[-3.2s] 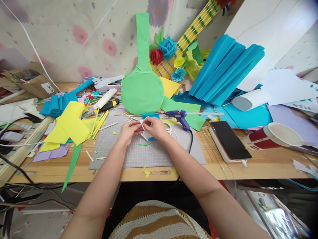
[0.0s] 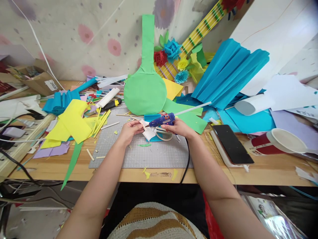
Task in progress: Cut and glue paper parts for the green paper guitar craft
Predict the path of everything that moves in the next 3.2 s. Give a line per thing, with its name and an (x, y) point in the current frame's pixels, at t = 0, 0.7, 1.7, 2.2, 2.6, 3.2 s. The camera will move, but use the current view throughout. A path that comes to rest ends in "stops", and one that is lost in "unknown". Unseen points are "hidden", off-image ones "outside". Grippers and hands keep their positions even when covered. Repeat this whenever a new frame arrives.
white paper piece: (148, 131) (149, 132) (147, 127) (146, 128) (145, 128) (149, 119)
blue hot glue gun: hidden (163, 119) (183, 115) stops

